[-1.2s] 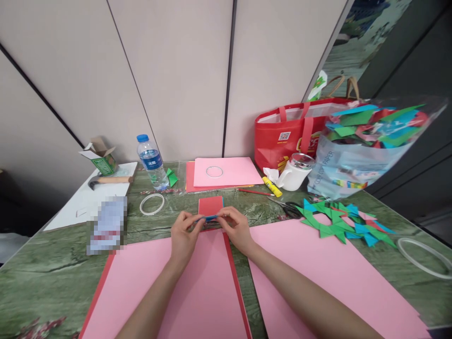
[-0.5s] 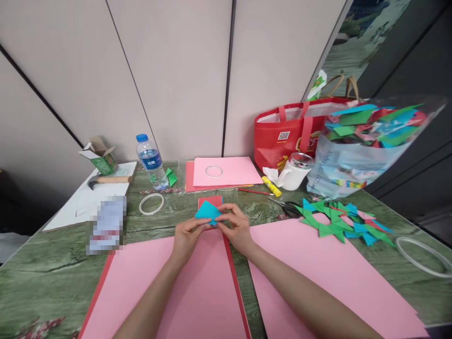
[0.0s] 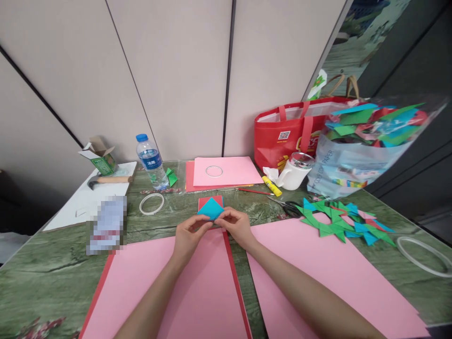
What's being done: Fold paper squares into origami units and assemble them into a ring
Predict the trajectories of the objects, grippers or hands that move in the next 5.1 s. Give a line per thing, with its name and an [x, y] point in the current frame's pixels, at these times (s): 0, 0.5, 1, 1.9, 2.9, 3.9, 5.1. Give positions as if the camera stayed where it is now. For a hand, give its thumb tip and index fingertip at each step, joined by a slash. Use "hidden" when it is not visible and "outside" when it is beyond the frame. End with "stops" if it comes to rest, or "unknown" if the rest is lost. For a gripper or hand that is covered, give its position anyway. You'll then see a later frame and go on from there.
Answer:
folded blue paper: [211, 210] [212, 212] [213, 213] [212, 214] [210, 219] [213, 226] [210, 221]
left hand: [211, 223]/[210, 220] [211, 224]/[208, 221] [211, 224]/[208, 221] [210, 223]/[206, 218] [210, 225]/[207, 217] [216, 228]/[215, 232] [210, 222]/[208, 219]
right hand: [216, 221]/[219, 222] [215, 223]/[221, 221] [215, 223]/[227, 214] [213, 225]/[219, 216] [212, 229]/[214, 216] [215, 222]/[220, 218] [213, 224]/[210, 222]

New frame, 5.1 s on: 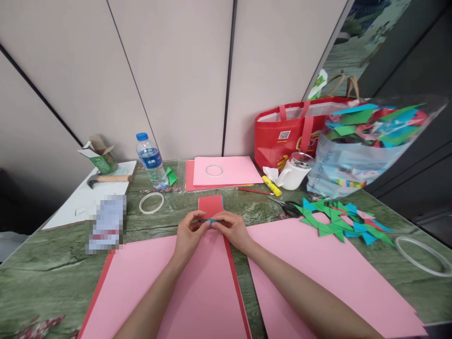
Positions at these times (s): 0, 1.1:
left hand: [210, 222]/[208, 219] [214, 222]/[218, 231]

